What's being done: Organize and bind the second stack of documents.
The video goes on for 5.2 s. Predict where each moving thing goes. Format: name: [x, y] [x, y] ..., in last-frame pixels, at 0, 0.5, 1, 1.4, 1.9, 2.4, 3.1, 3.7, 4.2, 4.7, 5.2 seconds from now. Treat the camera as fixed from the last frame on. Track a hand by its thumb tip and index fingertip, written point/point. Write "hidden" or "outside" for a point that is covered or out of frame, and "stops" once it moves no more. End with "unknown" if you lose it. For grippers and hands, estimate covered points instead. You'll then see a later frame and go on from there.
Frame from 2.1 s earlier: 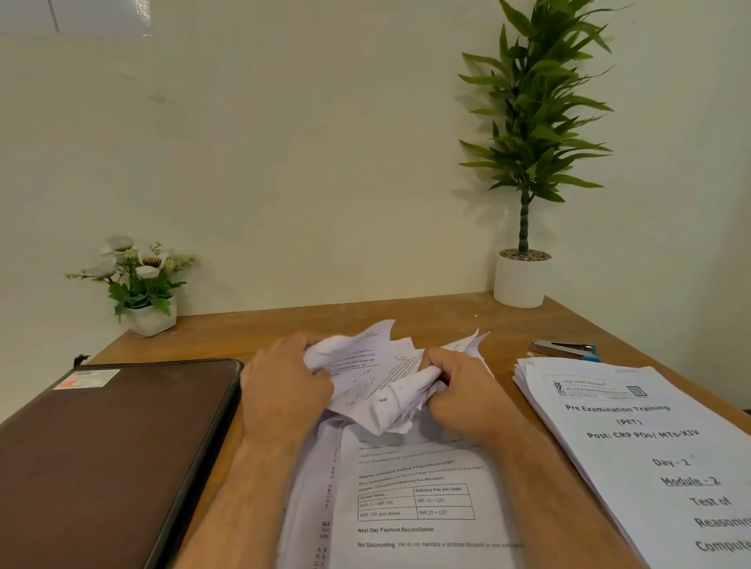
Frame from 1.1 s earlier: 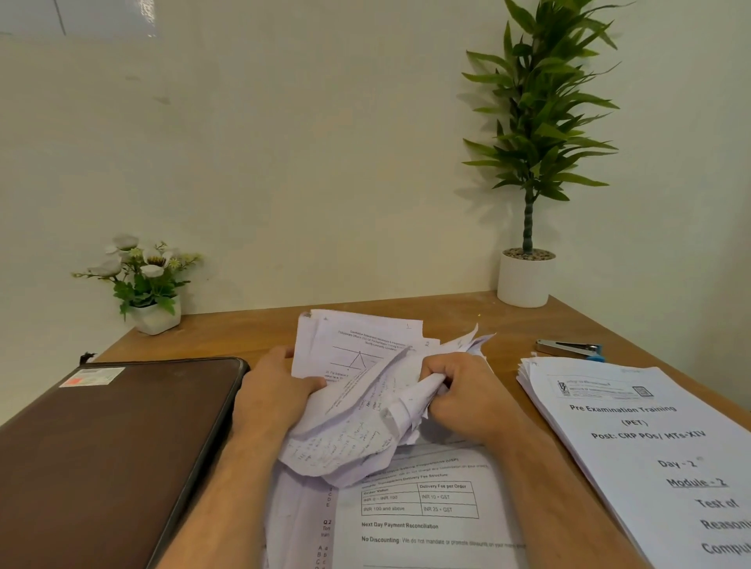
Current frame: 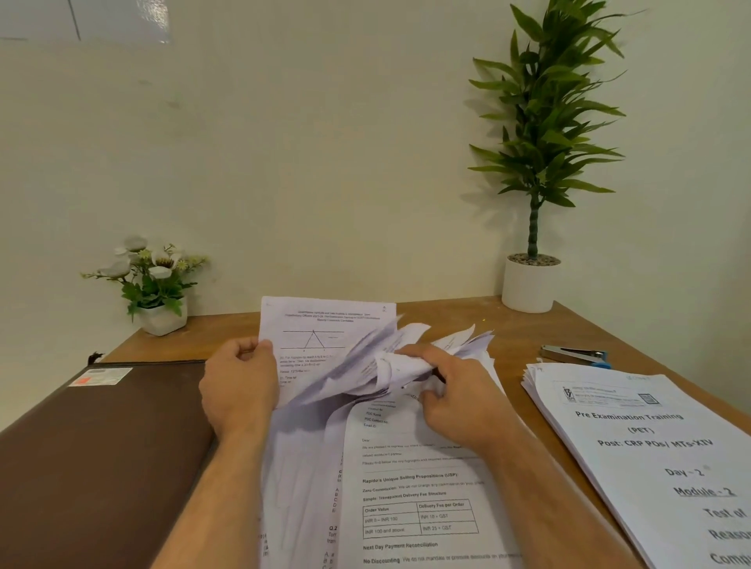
stack of loose printed documents: [408, 469] [406, 467] [389, 450] [350, 305] [373, 408] [375, 477] [379, 478] [384, 480] [381, 485] stops
left hand: [258, 340]/[262, 339] [283, 350]/[283, 349] [209, 303]/[210, 289] [225, 106]/[260, 86] [306, 308]/[328, 304] [338, 373]/[345, 369] [328, 378]/[347, 361] [289, 383]/[280, 353] [332, 382]/[335, 348] [297, 382]/[281, 364] [302, 383]/[267, 371]
right hand: [426, 389]/[398, 348] [413, 378]/[401, 314] [403, 341]/[391, 338] [366, 161]/[365, 153] [381, 272]/[356, 276] [374, 365]/[369, 360] [400, 365]/[388, 337] [384, 396]/[369, 395] [389, 410]/[376, 409] [396, 422]/[386, 423] [402, 429]/[393, 425]

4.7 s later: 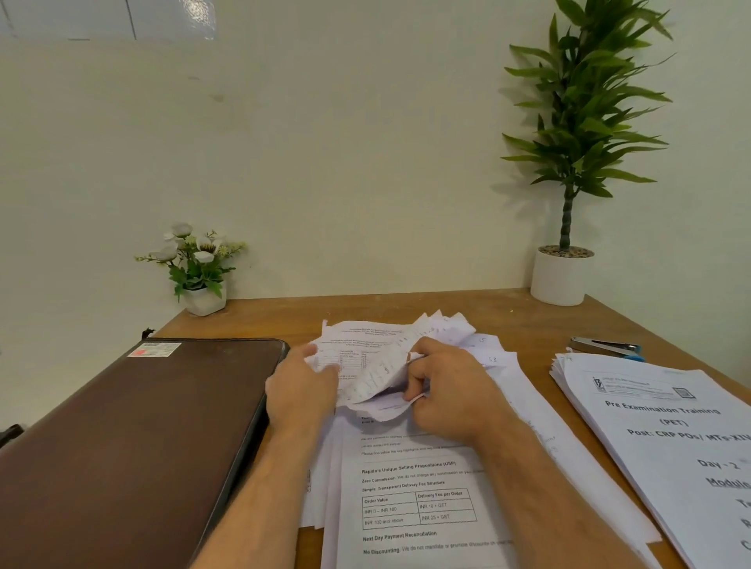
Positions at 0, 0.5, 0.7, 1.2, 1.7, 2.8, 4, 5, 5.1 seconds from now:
stack of loose printed documents: [408, 460] [408, 460] [409, 458] [409, 458] [410, 458] [409, 457] [410, 449] [423, 452] [427, 468]
left hand: [331, 362]/[316, 344] [336, 362]/[303, 351] [331, 364]/[324, 361] [298, 352]/[293, 351] [321, 339]/[284, 296] [303, 335]/[301, 339] [308, 329]/[318, 325] [373, 353]/[390, 342] [371, 373]/[389, 366]
right hand: [425, 402]/[415, 402] [430, 408]/[422, 405] [430, 407]/[422, 403] [429, 399]/[420, 400] [423, 390]/[418, 394] [423, 392]/[416, 396] [428, 361]/[419, 362] [434, 330]/[424, 333] [433, 372]/[427, 373]

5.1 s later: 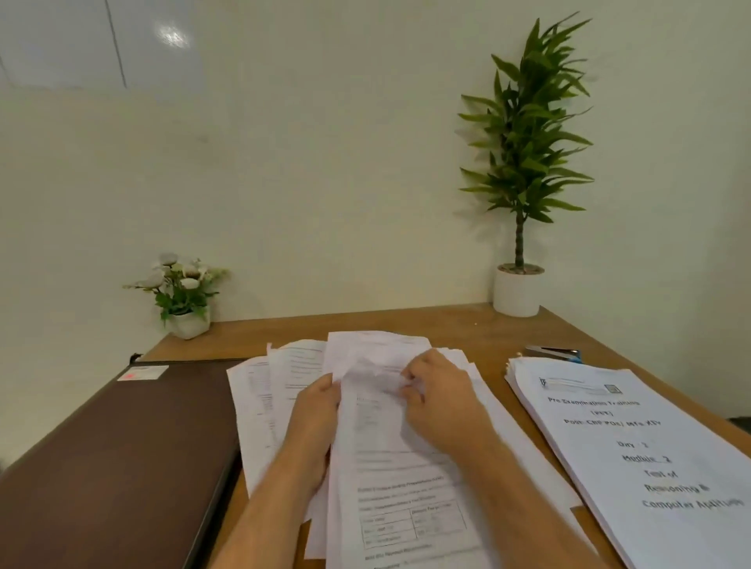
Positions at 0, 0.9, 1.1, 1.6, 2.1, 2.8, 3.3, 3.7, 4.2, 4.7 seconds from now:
stack of loose printed documents: [399, 467] [404, 492] [406, 485] [404, 479] [406, 482] [409, 483] [407, 485] [407, 484] [411, 477] [377, 396]
left hand: [351, 387]/[366, 381] [375, 384]/[370, 367] [389, 387]/[373, 353] [396, 404]/[405, 403] [375, 357]/[386, 375] [399, 398]/[401, 407] [368, 367]/[353, 340] [395, 381]/[406, 387] [326, 344]/[312, 318] [314, 325]/[325, 319]
right hand: [403, 384]/[399, 385] [406, 424]/[413, 422] [407, 426]/[405, 417] [417, 413]/[405, 410] [416, 415]/[406, 415] [414, 422]/[406, 419] [417, 420]/[409, 417] [418, 423]/[408, 420] [426, 392]/[416, 392] [412, 307]/[391, 305]

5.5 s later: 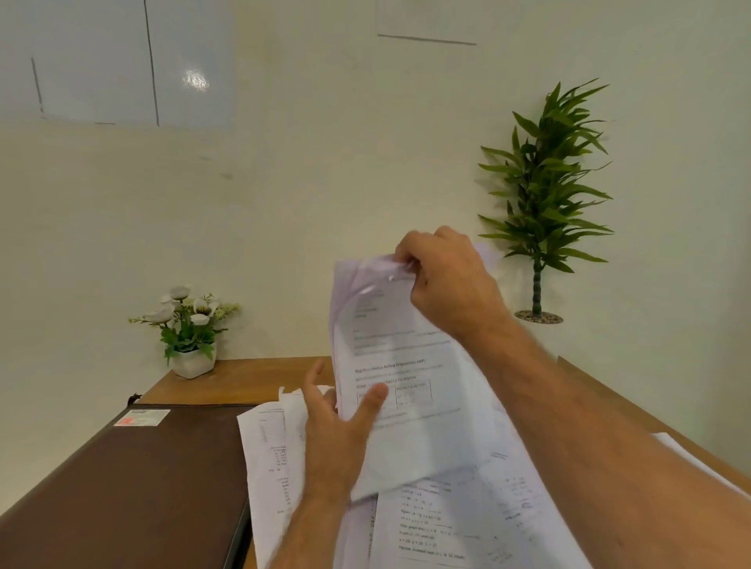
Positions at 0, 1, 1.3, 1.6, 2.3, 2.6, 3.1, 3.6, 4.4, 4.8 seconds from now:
stack of loose printed documents: [399, 370] [430, 474] [422, 523] [420, 526] [424, 529] stops
left hand: [390, 381]/[333, 356] [372, 417]/[355, 381] [385, 419]/[388, 388] [389, 416]/[394, 394] [371, 428]/[397, 407] [385, 421]/[377, 394] [379, 412]/[385, 388] [395, 413]/[407, 412] [414, 467]/[415, 464] [367, 395]/[366, 402]
right hand: [424, 266]/[403, 263] [467, 357]/[452, 360] [446, 432]/[429, 426] [441, 430]/[430, 425] [450, 467]/[432, 461] [454, 474]/[435, 466] [450, 483]/[435, 480] [449, 478]/[435, 477] [452, 481]/[436, 476] [452, 455]/[442, 452]

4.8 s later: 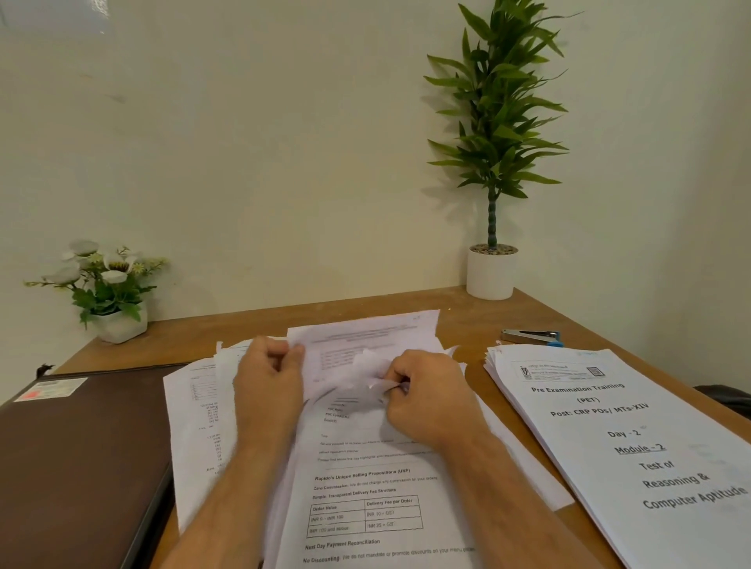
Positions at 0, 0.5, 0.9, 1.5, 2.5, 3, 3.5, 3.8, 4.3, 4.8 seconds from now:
stack of loose printed documents: [366, 467] [363, 433] [307, 277] [334, 439] [348, 460] [350, 455] [347, 463] [348, 466] stops
left hand: [299, 343]/[297, 351] [232, 297]/[233, 283] [164, 47]/[192, 34] [254, 316]/[265, 311] [276, 353]/[292, 345] [315, 391]/[299, 351] [341, 391]/[360, 386] [352, 393]/[355, 410] [342, 384]/[354, 371] [353, 392]/[362, 403]
right hand: [392, 393]/[382, 392] [406, 337]/[396, 335] [372, 151]/[361, 145] [364, 349]/[353, 348] [374, 398]/[363, 395] [375, 403]/[366, 397] [374, 404]/[367, 398] [367, 416]/[357, 418] [368, 435]/[356, 431] [367, 426]/[359, 425]

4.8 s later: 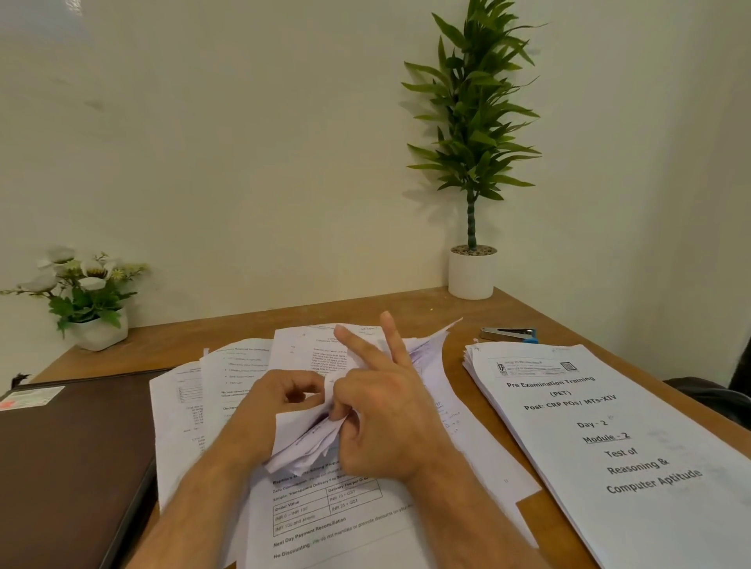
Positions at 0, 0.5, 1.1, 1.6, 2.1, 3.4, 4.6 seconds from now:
left hand: [335, 393]/[343, 403] [296, 395]/[295, 368] [312, 396]/[325, 398] [290, 379]/[294, 362] [307, 379]/[316, 392] [231, 396]/[202, 366] [320, 400]/[309, 412]

